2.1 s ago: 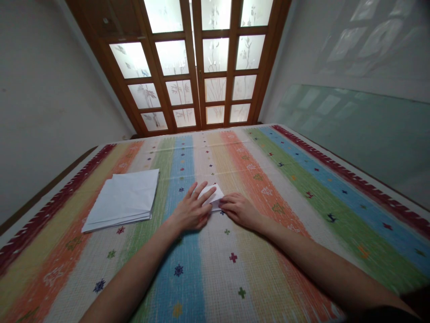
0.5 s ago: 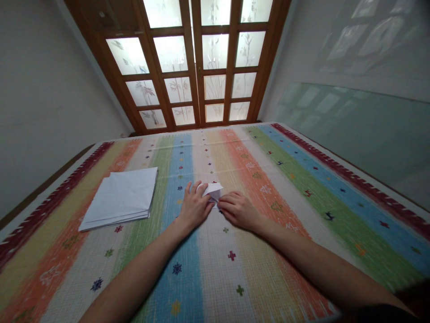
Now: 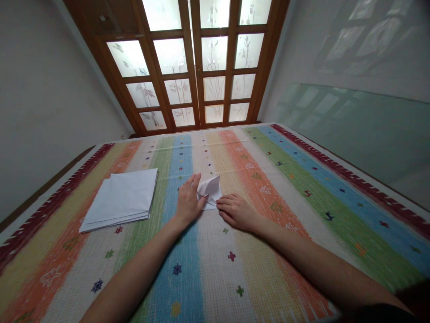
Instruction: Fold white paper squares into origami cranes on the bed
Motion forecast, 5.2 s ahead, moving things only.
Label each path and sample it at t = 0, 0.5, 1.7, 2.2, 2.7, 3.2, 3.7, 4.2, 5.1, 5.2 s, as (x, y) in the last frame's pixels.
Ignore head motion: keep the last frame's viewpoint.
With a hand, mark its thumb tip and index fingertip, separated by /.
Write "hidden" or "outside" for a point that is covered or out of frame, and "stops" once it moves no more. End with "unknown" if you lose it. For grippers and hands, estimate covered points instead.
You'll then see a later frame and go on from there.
left hand: (206, 195)/(201, 175) (204, 194)/(200, 176) (208, 197)/(201, 178) (200, 193)/(199, 180) (202, 202)/(207, 198) (207, 208)/(211, 204) (208, 209)/(212, 206) (211, 209)/(211, 205) (215, 221)/(217, 200) (217, 227)/(218, 198)
right hand: (219, 213)/(215, 211) (219, 213)/(216, 211) (225, 196)/(213, 192) (220, 189)/(217, 187) (221, 196)/(217, 195) (220, 197)/(217, 196) (221, 192)/(222, 192) (215, 189)/(215, 192) (219, 190)/(220, 182) (218, 189)/(218, 183)

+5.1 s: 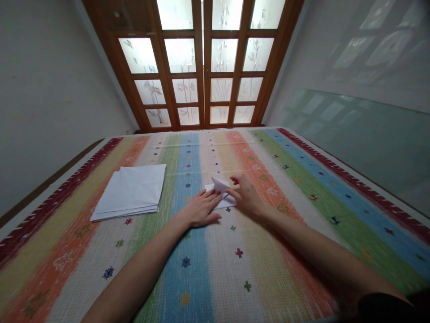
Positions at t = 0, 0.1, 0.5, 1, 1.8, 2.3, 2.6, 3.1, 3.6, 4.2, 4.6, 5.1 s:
partly folded white origami paper: (220, 193) (221, 193) (220, 194) (216, 209) (219, 227) (222, 231) (222, 230) (220, 233) (216, 208) (218, 204) stops
left hand: (223, 218)/(225, 198) (224, 224)/(225, 196) (224, 217)/(223, 199) (210, 187)/(212, 189) (212, 187)/(213, 191) (213, 187)/(215, 189) (214, 188)/(215, 191) (208, 185)/(210, 189) (213, 190)/(212, 182) (207, 200)/(213, 201) (218, 209)/(217, 201) (222, 219)/(217, 193)
right hand: (227, 188)/(229, 181) (226, 187)/(226, 182) (228, 188)/(222, 186) (219, 193)/(218, 195) (216, 192)/(216, 197) (216, 190)/(217, 197) (216, 191)/(216, 199) (214, 199)/(216, 203) (222, 190)/(221, 194) (225, 196)/(220, 198) (226, 203)/(223, 205) (222, 223)/(220, 202)

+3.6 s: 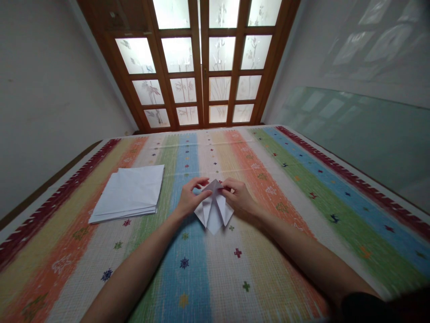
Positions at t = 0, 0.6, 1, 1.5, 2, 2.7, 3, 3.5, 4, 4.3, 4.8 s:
partly folded white origami paper: (214, 208) (217, 204) (218, 205) (217, 204) (221, 203) (220, 204) (219, 207) (212, 193) stops
left hand: (211, 190)/(210, 182) (206, 201)/(211, 201) (216, 209)/(215, 202) (220, 219)/(216, 193) (220, 217)/(216, 192) (219, 217)/(215, 192) (215, 202)/(210, 181) (202, 185)/(198, 188) (203, 186)/(199, 189) (203, 185)/(199, 189) (202, 185)/(200, 182)
right hand: (220, 190)/(219, 194) (224, 196)/(219, 198) (224, 203)/(222, 205) (221, 223)/(218, 202) (230, 258)/(219, 228) (225, 198)/(224, 186) (226, 200)/(222, 188) (220, 196)/(223, 195) (222, 190)/(226, 192) (224, 190)/(227, 192) (225, 191)/(227, 188)

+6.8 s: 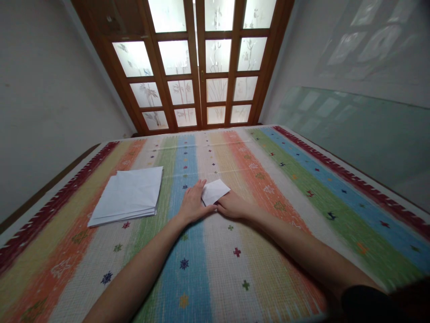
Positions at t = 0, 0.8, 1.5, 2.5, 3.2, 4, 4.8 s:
left hand: (216, 207)/(206, 181) (213, 194)/(203, 180) (216, 205)/(208, 180) (216, 210)/(220, 205) (213, 195)/(211, 197) (210, 192)/(204, 173) (211, 183)/(212, 174)
right hand: (214, 205)/(205, 198) (222, 206)/(216, 199) (220, 198)/(216, 201) (220, 201)/(219, 203) (220, 196)/(223, 202) (220, 196)/(216, 196) (220, 198)/(214, 198)

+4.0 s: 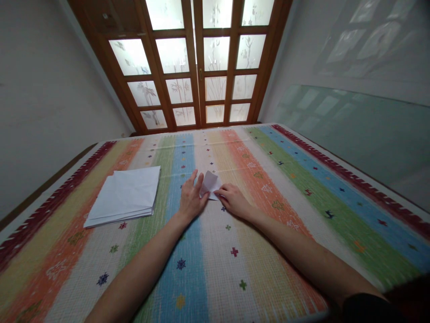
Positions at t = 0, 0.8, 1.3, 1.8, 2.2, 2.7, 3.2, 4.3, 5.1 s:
left hand: (208, 191)/(201, 173) (208, 182)/(210, 173) (212, 169)/(213, 175) (210, 167)/(213, 163) (207, 166)/(215, 164) (202, 173)/(206, 166) (203, 212)/(208, 204) (207, 218)/(211, 207) (207, 220)/(211, 208)
right hand: (218, 196)/(213, 195) (217, 197)/(212, 198) (216, 197)/(212, 198) (217, 198)/(212, 198) (234, 180)/(222, 175) (224, 193)/(214, 195) (220, 199)/(219, 201) (217, 193)/(219, 177) (217, 189)/(213, 175)

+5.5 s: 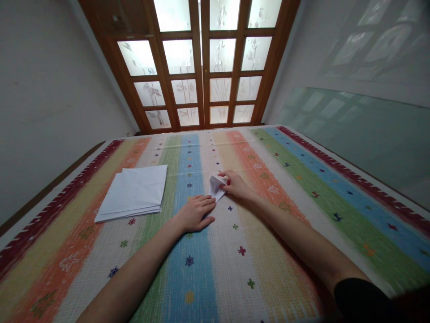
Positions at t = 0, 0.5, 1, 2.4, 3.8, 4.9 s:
partly folded white origami paper: (217, 188) (217, 189) (221, 203) (225, 212) (224, 214) (221, 210)
left hand: (214, 220)/(219, 208) (215, 220)/(219, 208) (213, 189)/(211, 181) (221, 182)/(224, 183) (223, 181)/(223, 183) (211, 174)/(222, 180)
right hand: (221, 187)/(217, 177) (223, 185)/(220, 183) (226, 186)/(223, 186) (224, 187)/(225, 188) (223, 188)/(225, 191) (223, 189)/(224, 193)

